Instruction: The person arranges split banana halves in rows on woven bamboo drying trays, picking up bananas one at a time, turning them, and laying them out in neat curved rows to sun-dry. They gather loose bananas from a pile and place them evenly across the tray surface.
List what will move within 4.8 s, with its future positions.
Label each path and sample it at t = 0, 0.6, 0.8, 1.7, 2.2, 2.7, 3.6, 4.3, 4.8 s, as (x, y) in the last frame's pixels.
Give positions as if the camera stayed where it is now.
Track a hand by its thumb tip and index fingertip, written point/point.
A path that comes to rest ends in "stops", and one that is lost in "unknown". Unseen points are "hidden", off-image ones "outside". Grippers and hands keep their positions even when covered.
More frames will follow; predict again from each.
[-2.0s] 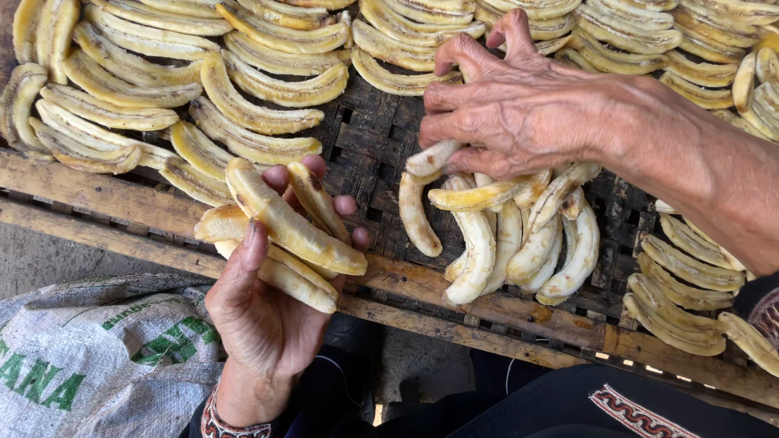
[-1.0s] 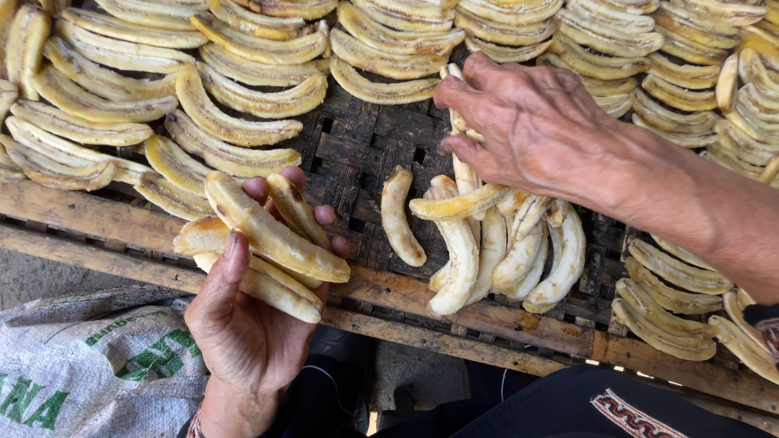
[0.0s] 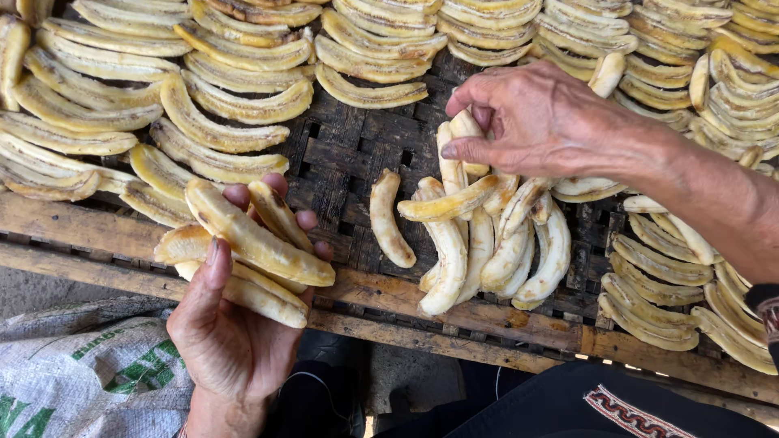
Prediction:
bunch of split banana halves: (243, 253) (189, 260) (182, 263) (212, 247) (261, 224) (250, 240) (167, 254) (234, 248) (187, 257)
short thick banana piece: (469, 137) (577, 73) (619, 106) (720, 230) stops
yellow banana half: hidden hidden hidden hidden (248, 186) (281, 152) (379, 116) (362, 111) (362, 111)
long yellow banana half: hidden hidden hidden hidden hidden (291, 187) (180, 229) (259, 175) (351, 124)
small browned banana half: (279, 215) (221, 222) (206, 225) (231, 204) hidden hidden hidden hidden (190, 221)
left hand: (215, 247)/(241, 185) (146, 267)/(177, 204) (129, 270)/(159, 217) (154, 238)/(193, 177) (243, 199)/(271, 145) (234, 196)/(265, 156) (105, 231)/(133, 193) (199, 211)/(242, 146) (141, 223)/(174, 151)
right hand: (465, 146)/(470, 116) (581, 78)/(568, 35) (626, 112)/(612, 69) (632, 212)/(632, 187) (302, 222)/(287, 192) (324, 197)/(311, 174) (409, 141)/(404, 95) (302, 202)/(294, 172) (380, 141)/(385, 120)

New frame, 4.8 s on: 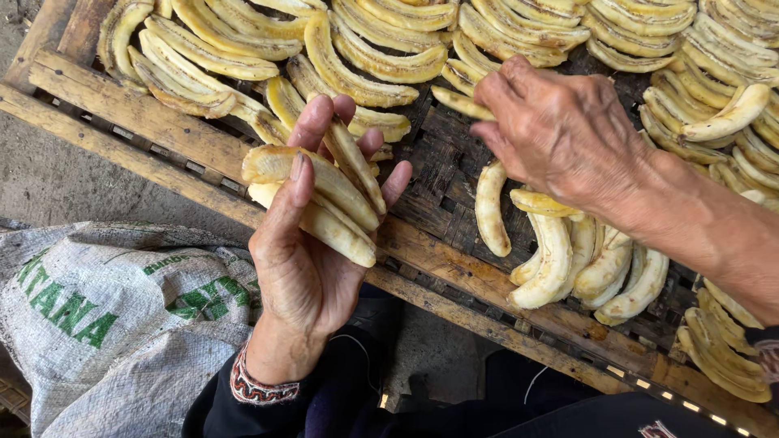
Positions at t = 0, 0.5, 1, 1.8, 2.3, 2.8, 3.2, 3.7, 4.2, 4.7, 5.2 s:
bunch of split banana halves: (316, 201) (322, 202) (372, 215) (336, 205) (325, 202) (403, 212) (407, 228) (400, 200) (403, 208) (392, 212) (390, 220)
long yellow banana half: (465, 105) hidden hidden (486, 120) stops
small browned banana half: (354, 164) (364, 148) (430, 152) (599, 77) (595, 75) (617, 76) stops
slender pale banana half: hidden hidden hidden (354, 176) (339, 176) (404, 173) (455, 145) (655, 25) (617, 86) (612, 89) hidden
left hand: (294, 157)/(322, 94) (304, 162)/(335, 89) (359, 178)/(397, 98) (321, 174)/(348, 109) (314, 167)/(340, 103) (395, 173)/(422, 99) (407, 179)/(436, 123) (376, 152)/(409, 137) (380, 162)/(410, 162) (370, 171)/(402, 167) (374, 177)/(405, 175)
right hand: (488, 128)/(501, 108) (447, 138)/(451, 121) (415, 154)/(422, 82) (607, 67)/(605, 52) (612, 86)/(605, 68) (434, 198)/(423, 176) (451, 188)/(446, 144) (663, 54)/(660, 53) (640, 101)/(640, 70) (618, 115)/(625, 94) (569, 138)/(596, 128)

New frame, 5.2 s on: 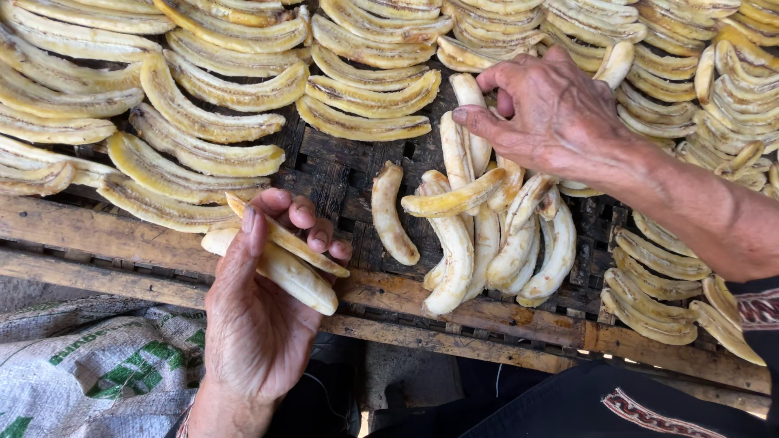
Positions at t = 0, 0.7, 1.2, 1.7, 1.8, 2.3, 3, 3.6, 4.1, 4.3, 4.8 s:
bunch of split banana halves: (275, 255) (283, 253) (258, 252) (228, 262) (226, 262) (225, 270) (164, 277) (196, 270) (219, 266) (200, 269) (188, 272)
small curved banana with brown tip: (387, 215) (387, 215) (387, 215) (387, 215) (387, 215) (387, 215) (387, 215) (387, 215) (387, 215) (395, 246) (480, 142)
deep yellow peeled banana: (455, 201) (455, 201) (426, 156) (428, 152) (429, 151) (432, 147) (432, 147) (474, 147) (574, 159) (629, 165) hidden
straight pale split banana: (472, 116) (474, 90) (276, 234) (247, 243) (252, 249) (248, 252) (181, 256) (217, 252) (237, 249) (225, 256) (205, 256)
left hand: (244, 215)/(281, 205) (258, 211)/(295, 189) (234, 216)/(258, 185) (196, 230)/(218, 196) (194, 239)/(216, 204) (178, 243)/(204, 205) (101, 247)/(133, 209) (154, 245)/(183, 205) (180, 240)/(205, 197) (158, 244)/(186, 201) (135, 248)/(165, 228)
right hand: (464, 124)/(490, 109) (456, 88)/(459, 60) (393, 110)/(393, 99) (360, 143)/(363, 124) (371, 143)/(375, 123) (578, 268)/(552, 241) (580, 279)/(561, 244) (521, 150)/(510, 125) (480, 190)/(442, 174) (412, 230)/(358, 210) (492, 163)/(480, 149)

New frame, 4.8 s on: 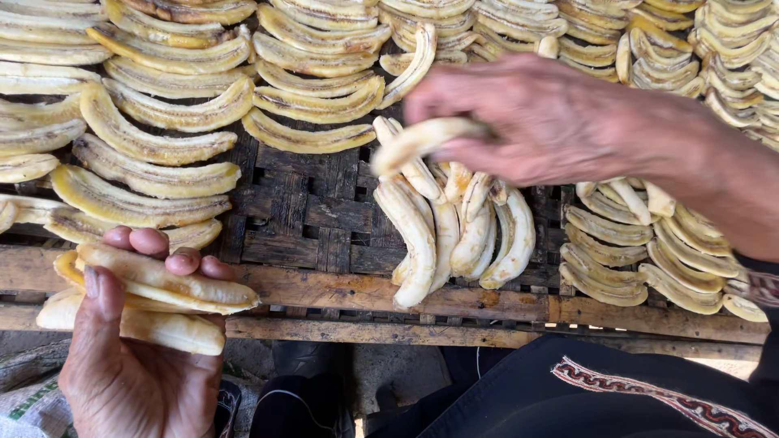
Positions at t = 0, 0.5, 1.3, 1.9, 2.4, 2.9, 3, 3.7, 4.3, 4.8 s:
bunch of split banana halves: (152, 296) (164, 289) (157, 290) (155, 292) (138, 290) (156, 288) (156, 286) (145, 291) (148, 295) (131, 293)
small curved banana with brown tip: (424, 136) (484, 166) (469, 160) (491, 108) (295, 1) (295, 40) stops
straight pale split banana: (168, 277) (182, 271) (178, 269) (173, 273) (160, 271) (178, 267) (178, 265) (166, 270) (169, 273) (155, 269)
curved yellow banana half: hidden hidden hidden hidden hidden hidden hidden hidden (421, 207) (434, 113)
curved yellow banana half: hidden hidden hidden hidden hidden hidden hidden hidden (431, 273) (427, 257)
left hand: (91, 277)/(122, 254) (107, 270)/(134, 234) (105, 267)/(128, 227) (96, 271)/(121, 234) (79, 270)/(103, 231) (101, 265)/(127, 227) (103, 263)/(127, 227) (91, 270)/(118, 233) (95, 277)/(123, 235) (75, 274)/(103, 231)
right hand: (442, 155)/(430, 144) (506, 199)/(487, 148) (505, 174)/(456, 165) (493, 163)/(474, 127) (358, 64)/(332, 40) (495, 177)/(453, 153) (486, 169)/(450, 148) (418, 181)/(376, 163) (489, 242)/(449, 236) (425, 113)/(425, 35)

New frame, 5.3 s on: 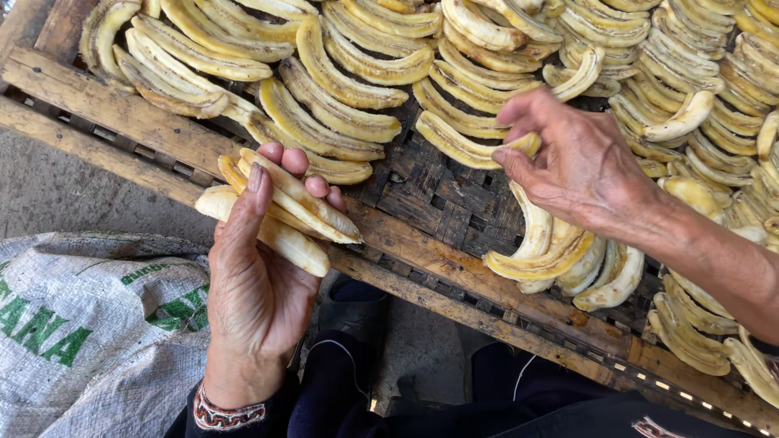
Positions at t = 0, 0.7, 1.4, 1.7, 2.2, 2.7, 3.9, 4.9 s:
bunch of split banana halves: (280, 211) (282, 214) (283, 216) (276, 215) (281, 216) (283, 215) (297, 218) (292, 220)
straight pale split banana: (302, 196) (303, 201) (305, 200) (298, 200) (301, 202) (305, 202) (316, 204) (310, 206)
curved yellow banana half: (475, 148) (441, 135) (462, 144) stops
curved yellow banana half: (542, 264) (542, 264) (505, 194) (431, 156) (439, 158) (437, 153) (454, 164) (454, 164)
curved yellow banana half: hidden hidden hidden hidden hidden hidden (508, 262) (517, 235)
right hand: (504, 156)/(507, 127) (471, 172)/(472, 147) (530, 214)/(531, 196) (456, 181)/(461, 165) (465, 187)/(453, 154) (459, 164)/(464, 155) (546, 272)/(507, 239) (535, 242)/(513, 221)

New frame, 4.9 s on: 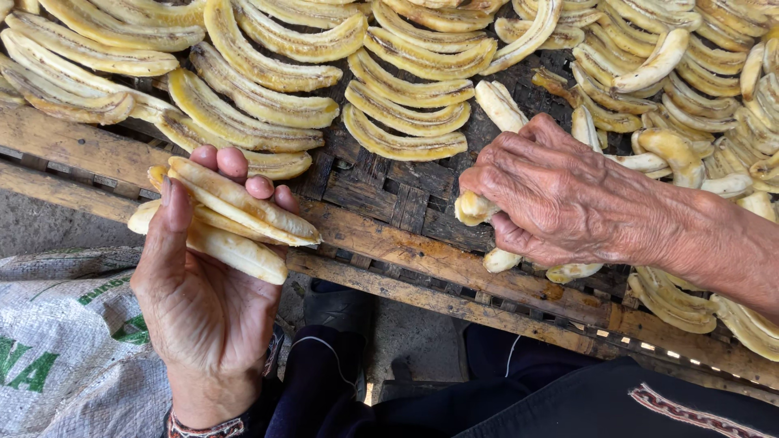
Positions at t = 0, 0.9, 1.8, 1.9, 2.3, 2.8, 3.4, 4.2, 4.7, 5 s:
bunch of split banana halves: (226, 219) (218, 215) (247, 221) (246, 221) (231, 226) (231, 224) (232, 226) (233, 231) stops
straight pale split banana: (245, 202) (239, 194) (270, 205) (269, 204) (254, 209) (253, 206) (254, 211) (255, 215) (249, 216) (248, 217)
curved yellow banana half: (477, 207) (527, 125) (365, 158) (387, 166) stops
curved yellow banana half: hidden (440, 228) (440, 228) (440, 228) (440, 228) (435, 220) (347, 169) (380, 188) stops
pale curved split banana: (503, 258) (503, 258) (503, 258) (503, 258) (503, 258) (503, 258) (503, 258) (501, 245) (482, 236) (472, 230)
left hand: (164, 191)/(201, 152) (158, 181)/(197, 150) (200, 187)/(240, 155) (201, 187)/(240, 155) (178, 199)/(219, 164) (177, 193)/(216, 160) (176, 196)/(217, 162) (177, 205)/(218, 172) (170, 209)/(209, 175) (170, 207)/(207, 173)
right hand: (501, 212)/(474, 192) (540, 109)/(538, 82) (429, 194)/(399, 168) (422, 188)/(400, 164) (521, 225)/(495, 203) (462, 236)/(448, 200) (377, 207)/(373, 186) (534, 257)/(491, 225) (504, 248)/(483, 216) (501, 237)/(483, 207)

